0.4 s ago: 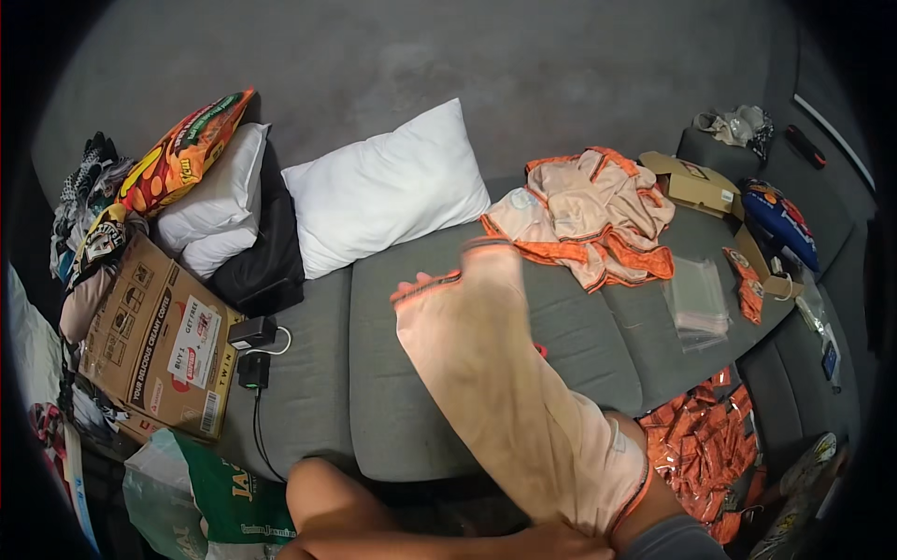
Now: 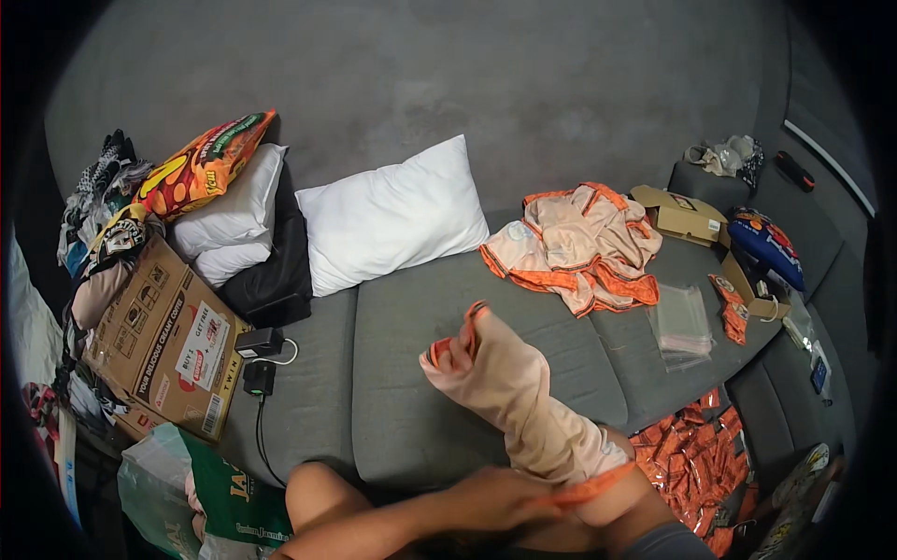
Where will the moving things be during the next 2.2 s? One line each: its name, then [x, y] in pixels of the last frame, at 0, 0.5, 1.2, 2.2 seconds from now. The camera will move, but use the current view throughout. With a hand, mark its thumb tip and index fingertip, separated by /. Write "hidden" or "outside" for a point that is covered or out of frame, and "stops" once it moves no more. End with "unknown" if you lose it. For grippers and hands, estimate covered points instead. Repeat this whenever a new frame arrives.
orange camouflage fabric sleeve with pale inside: [526, 406] [423, 330] [468, 393] [470, 396]
left hand: [546, 502]/[545, 494] [279, 319]/[308, 322] [340, 393]/[339, 409] [366, 346]/[364, 351]
right hand: [473, 339]/[446, 328] [565, 278]/[544, 269] [575, 369]/[574, 357] [557, 334]/[567, 336]

